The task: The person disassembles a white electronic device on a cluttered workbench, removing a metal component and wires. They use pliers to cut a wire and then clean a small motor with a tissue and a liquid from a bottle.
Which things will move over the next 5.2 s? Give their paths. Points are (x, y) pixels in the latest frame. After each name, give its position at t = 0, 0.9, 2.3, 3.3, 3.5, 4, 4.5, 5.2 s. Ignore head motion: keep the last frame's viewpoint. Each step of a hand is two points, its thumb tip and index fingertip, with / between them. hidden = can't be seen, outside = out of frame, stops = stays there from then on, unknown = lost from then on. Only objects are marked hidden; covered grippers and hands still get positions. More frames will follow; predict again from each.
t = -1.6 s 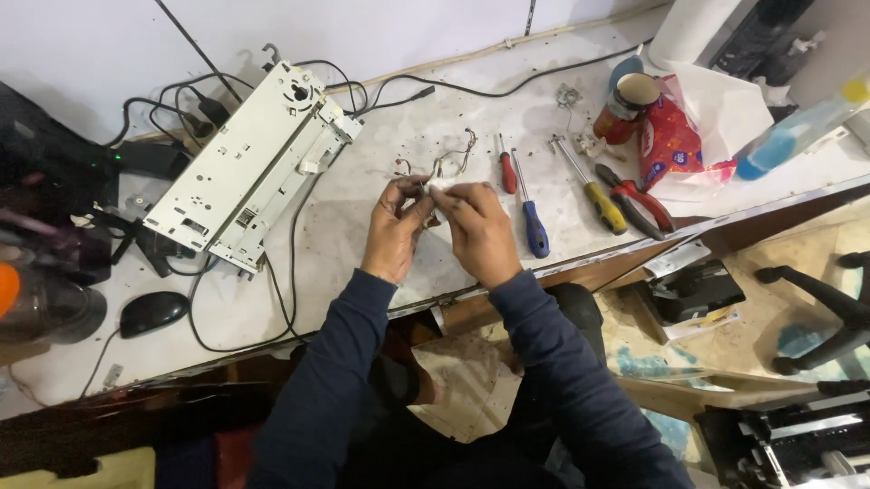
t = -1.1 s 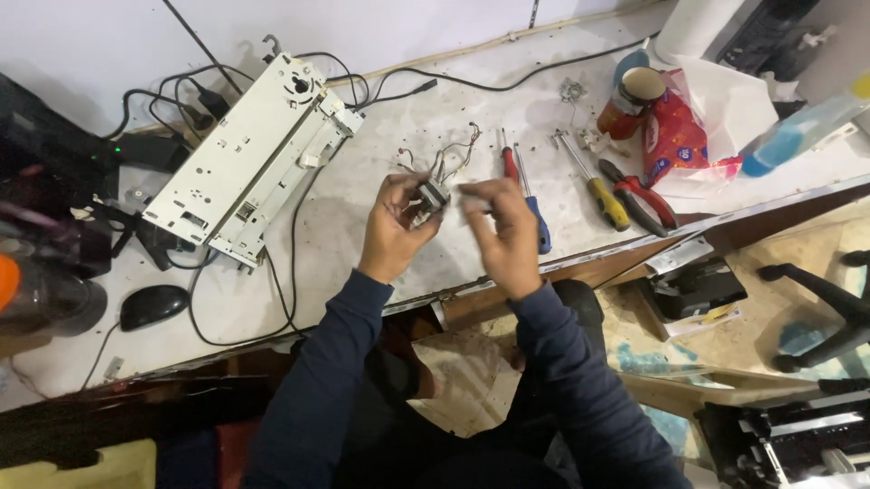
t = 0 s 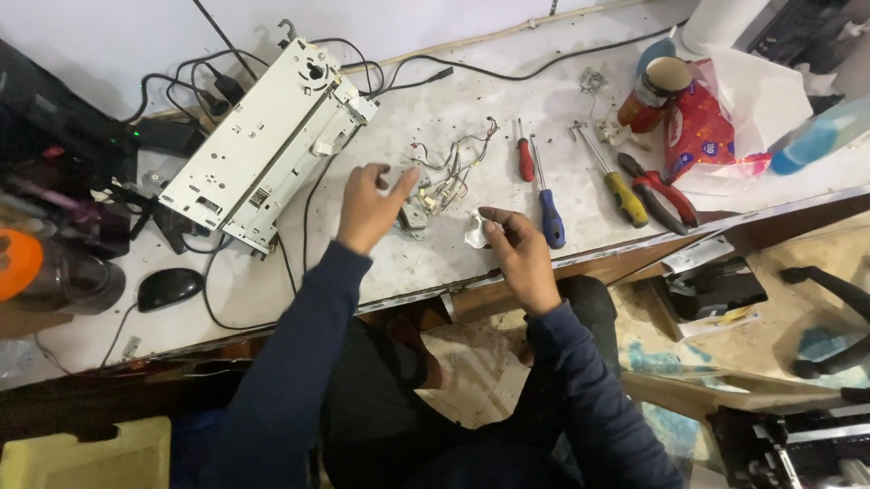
small wired motor with metal mounting plate: (413, 216) (401, 225) (432, 225) (424, 217) (416, 223) (415, 223) (418, 214) (414, 215)
small crumpled tissue wad: (476, 230) (403, 207) (443, 219) (459, 205) (421, 204) (430, 210) (422, 229) (467, 210)
left hand: (419, 177)/(390, 175) (420, 240)/(401, 207) (421, 226)/(430, 215) (420, 214)/(420, 203) (413, 212)/(419, 210) (410, 208)/(418, 212) (407, 210)/(412, 222) (405, 211)/(411, 221)
right hand: (486, 222)/(483, 213) (408, 224)/(406, 222) (448, 223)/(453, 217) (465, 211)/(468, 199) (426, 212)/(425, 209) (428, 218)/(428, 215) (435, 239)/(434, 229) (471, 217)/(470, 211)

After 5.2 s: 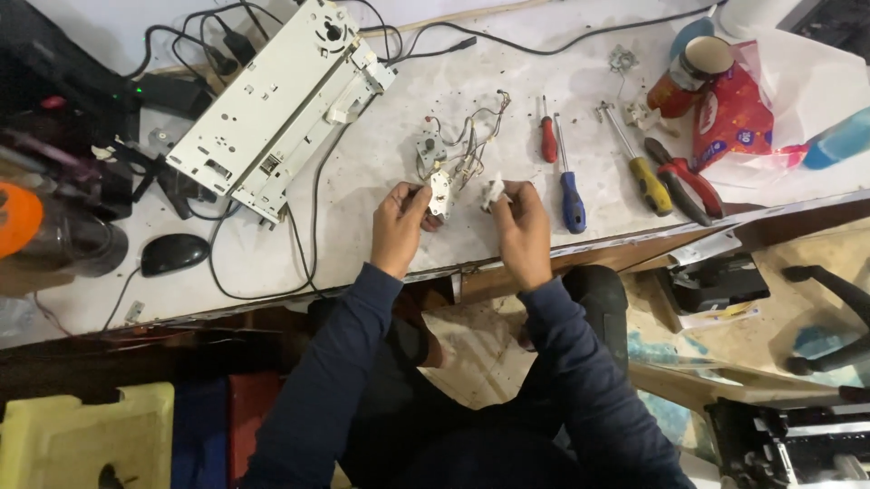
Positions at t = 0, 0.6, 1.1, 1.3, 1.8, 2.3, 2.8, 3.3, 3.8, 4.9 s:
small wired motor with metal mounting plate: (439, 193) (444, 195) (432, 195) (432, 195) (429, 200) (443, 184) (458, 194) (463, 206) (471, 215) (434, 205)
small crumpled tissue wad: (493, 192) (527, 176) (540, 169) stops
left hand: (429, 189)/(433, 200) (428, 190)/(437, 194) (362, 167)/(367, 202) (421, 157)/(417, 155) (445, 229)/(417, 172) (438, 184)/(434, 173) (452, 216)/(442, 188) (437, 211)/(428, 182) (461, 228)/(459, 186) (417, 205)/(428, 189)
right hand: (496, 199)/(495, 192) (523, 193)/(526, 172) (528, 198)/(525, 198) (499, 172)/(472, 162) (578, 207)/(602, 177) (534, 228)/(530, 216) (466, 207)/(458, 188) (481, 211)/(463, 187) (491, 226)/(470, 203) (483, 204)/(475, 190)

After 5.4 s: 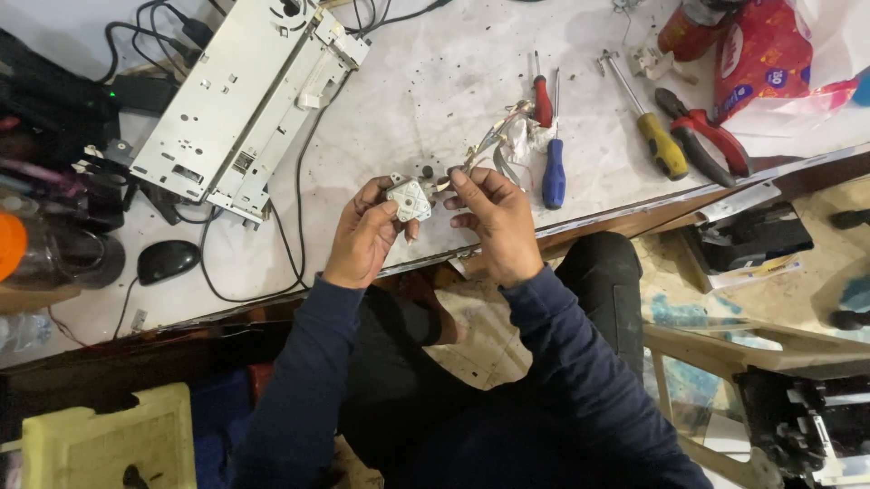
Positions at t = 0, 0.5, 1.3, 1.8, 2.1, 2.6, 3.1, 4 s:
small round metal motor with wires: (428, 173) (428, 173) (420, 162) (407, 167) (429, 166) (453, 158) (390, 177) hidden
small wired motor with metal mounting plate: (409, 201) (413, 205) (389, 189) (353, 127) (329, 117) (330, 140) (331, 132) (409, 132)
left hand: (393, 203)/(404, 182) (399, 209)/(411, 183) (381, 194)/(387, 166) (332, 119)/(348, 110) (304, 114)/(323, 104) (303, 136)/(335, 128) (329, 132)/(336, 112) (424, 138)/(417, 112)
right hand: (458, 175)/(454, 181) (452, 169)/(465, 177) (420, 142)/(415, 132) (394, 208)/(405, 138) (417, 181)/(426, 150) (452, 182)/(454, 148) (475, 178)/(475, 176) (553, 192)/(581, 168)

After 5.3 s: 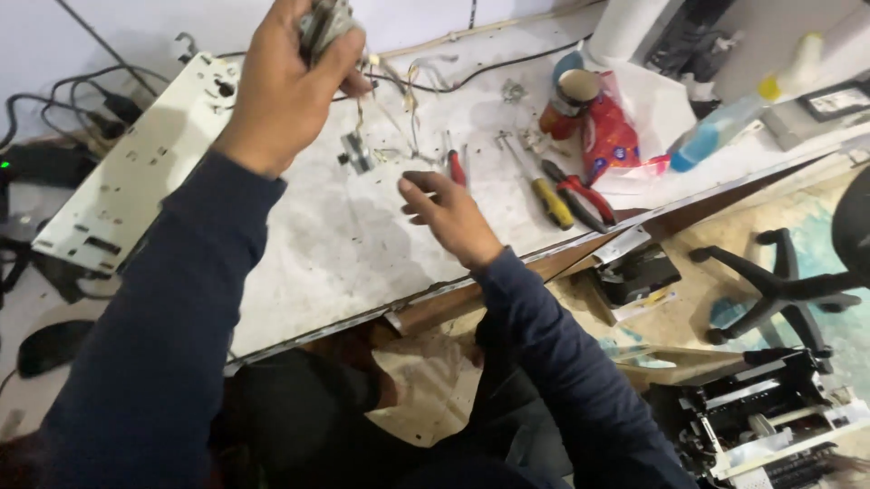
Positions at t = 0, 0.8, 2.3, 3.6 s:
small round metal motor with wires: (356, 152) (402, 59) stops
small wired motor with metal mounting plate: (326, 27) (363, 63) (331, 83) (331, 83)
orange jar with round open top: (570, 103) (570, 103) (349, 222) (107, 353)
large white tissue sheet: (655, 106) (655, 106) (655, 106) (690, 33)
left hand: (357, 30)/(358, 1) (368, 66)/(357, 54) (363, 251)/(315, 211) (120, 348)/(115, 336)
right hand: (402, 188)/(402, 188) (495, 105)/(517, 81) (305, 249)/(319, 193) (704, 51)/(707, 56)

